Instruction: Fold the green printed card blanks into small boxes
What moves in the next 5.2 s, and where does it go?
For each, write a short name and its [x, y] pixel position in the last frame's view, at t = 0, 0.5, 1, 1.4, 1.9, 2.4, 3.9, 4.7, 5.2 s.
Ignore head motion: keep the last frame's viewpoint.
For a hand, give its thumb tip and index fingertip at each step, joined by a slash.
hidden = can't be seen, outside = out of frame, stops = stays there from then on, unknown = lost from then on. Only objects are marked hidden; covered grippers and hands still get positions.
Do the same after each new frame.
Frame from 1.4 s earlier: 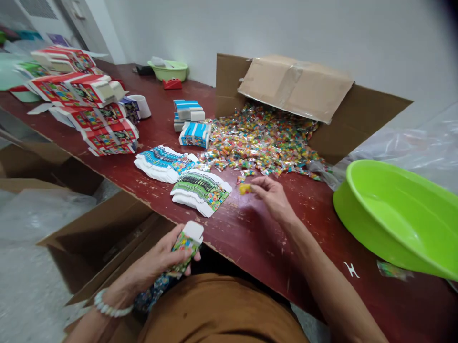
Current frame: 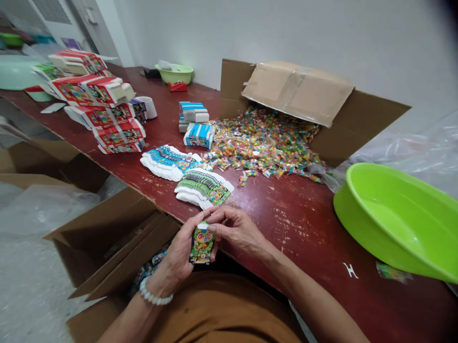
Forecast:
green printed card box: hidden hidden [215, 197] [217, 206] [213, 222] [210, 230] [210, 235] [209, 232] [208, 231]
right hand: [208, 228]/[211, 232] [208, 226]/[207, 231] [225, 194]/[231, 182] [229, 188]/[235, 192] [237, 202]/[240, 207] [223, 216]/[224, 204] [219, 213]/[223, 216] [212, 213]/[217, 212] [213, 211]/[215, 212]

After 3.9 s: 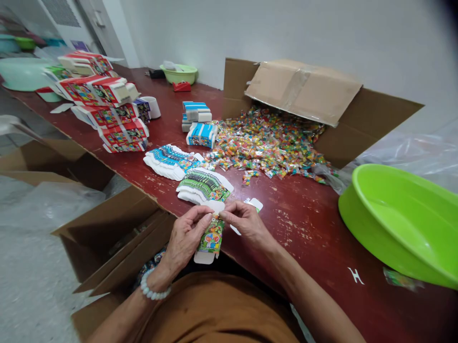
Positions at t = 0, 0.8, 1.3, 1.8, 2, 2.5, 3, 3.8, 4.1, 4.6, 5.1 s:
green printed card box: [210, 235] [210, 232] [209, 230] [213, 236] [206, 270] [192, 239] [203, 237] stops
small colorful candy packet: [248, 177] [248, 177] [248, 177] [248, 177] [239, 185] [211, 211] [204, 215] [206, 211] [209, 209] hidden hidden
left hand: [216, 217]/[214, 214] [206, 205]/[222, 229] [207, 206]/[220, 237] [215, 222]/[218, 217] [205, 258]/[207, 253] [202, 239]/[205, 228] [210, 239]/[212, 215] [211, 215]/[215, 214] [200, 209]/[217, 221] [204, 208]/[220, 214] [207, 213]/[212, 205]
right hand: [220, 213]/[223, 216] [213, 213]/[218, 212] [214, 211]/[216, 212] [230, 191]/[227, 192] [242, 181]/[243, 178] [211, 206]/[212, 198] [207, 209]/[208, 208] [206, 217]/[208, 203] [209, 208]/[209, 200] [209, 220]/[206, 225] unknown

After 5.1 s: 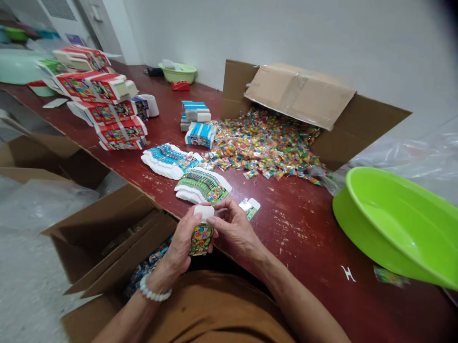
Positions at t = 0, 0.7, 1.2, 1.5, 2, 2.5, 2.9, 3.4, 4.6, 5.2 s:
green printed card box: [202, 235] [198, 237] [193, 235] [192, 236] [188, 234] [188, 234] [195, 239] hidden hidden hidden
green printed card box: [248, 211] [248, 211] [248, 211] [248, 211] [248, 211] [248, 211] [248, 211] [240, 214] [210, 246] [199, 253]
left hand: [206, 212]/[211, 204] [192, 205]/[214, 203] [193, 212]/[205, 201] [191, 211]/[202, 200] [180, 206]/[194, 200] [187, 206]/[200, 199] [200, 212]/[205, 209] unknown

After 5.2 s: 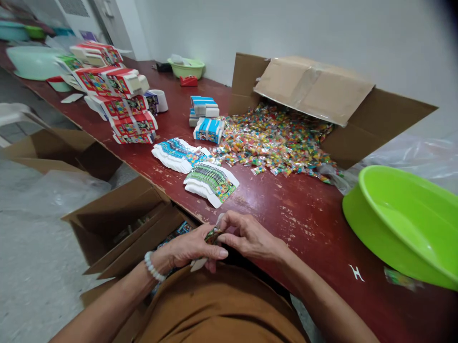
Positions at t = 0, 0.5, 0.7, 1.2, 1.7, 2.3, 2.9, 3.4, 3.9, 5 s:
green printed card box: [211, 240] [205, 209] [212, 208] [217, 226] [213, 227] [213, 223] [224, 235] [191, 252] [222, 225] [216, 225]
left hand: [229, 261]/[229, 249] [222, 214]/[221, 216] [218, 213]/[211, 198] [217, 212]/[214, 207] [214, 203]/[224, 211] [211, 201]/[226, 210] [228, 223]/[225, 216] [189, 252]/[196, 243] [231, 228]/[233, 212] [222, 210]/[230, 208]
right hand: [220, 240]/[222, 235] [215, 203]/[220, 209] [220, 202]/[223, 204] [221, 204]/[225, 209] [219, 208]/[218, 212] [216, 204]/[216, 206] [242, 181]/[242, 175] [260, 173]/[257, 172] [238, 206]/[240, 202] [228, 213]/[225, 205]

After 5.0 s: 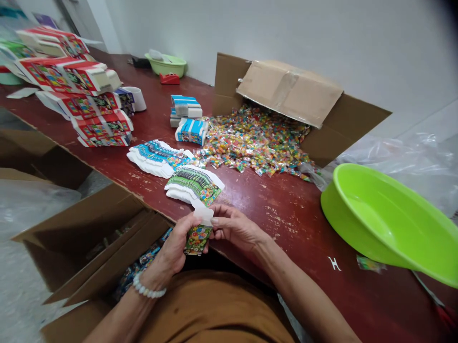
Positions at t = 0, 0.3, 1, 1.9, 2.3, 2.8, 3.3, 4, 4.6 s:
green printed card box: [198, 235] [198, 239] [193, 236] [188, 229] hidden hidden hidden hidden hidden
green printed card box: hidden hidden hidden hidden [208, 194] [207, 228] [203, 237] [211, 212] [206, 228]
left hand: [205, 218]/[214, 214] [202, 207]/[214, 221] [198, 206]/[213, 204] [186, 203]/[195, 197] [122, 194]/[116, 183] [212, 224]/[225, 225] [214, 232]/[224, 245] [218, 217]/[208, 206] [209, 211]/[203, 207]
right hand: [210, 221]/[208, 212] [206, 218]/[208, 219] [202, 220]/[200, 227] [204, 213]/[202, 204] [211, 193]/[222, 187] [219, 200]/[221, 196] [215, 222]/[217, 218] [215, 205]/[218, 212] [213, 204]/[215, 204]

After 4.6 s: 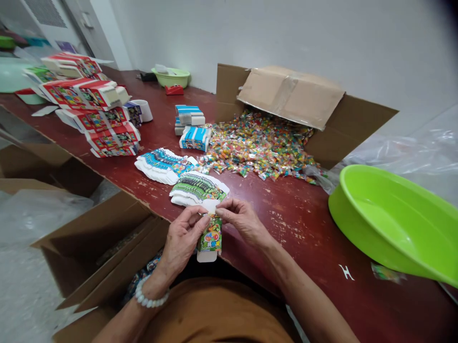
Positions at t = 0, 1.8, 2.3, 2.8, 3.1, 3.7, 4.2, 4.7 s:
green printed card box: [210, 234] hidden [204, 241] [201, 239] [198, 240] [199, 243] [184, 237] hidden
right hand: [215, 211]/[218, 210] [245, 180]/[239, 179] [223, 212]/[215, 206] [209, 220]/[205, 224] [206, 221]/[207, 212] [202, 225]/[204, 228] [201, 227]/[200, 216] [220, 193]/[229, 191]

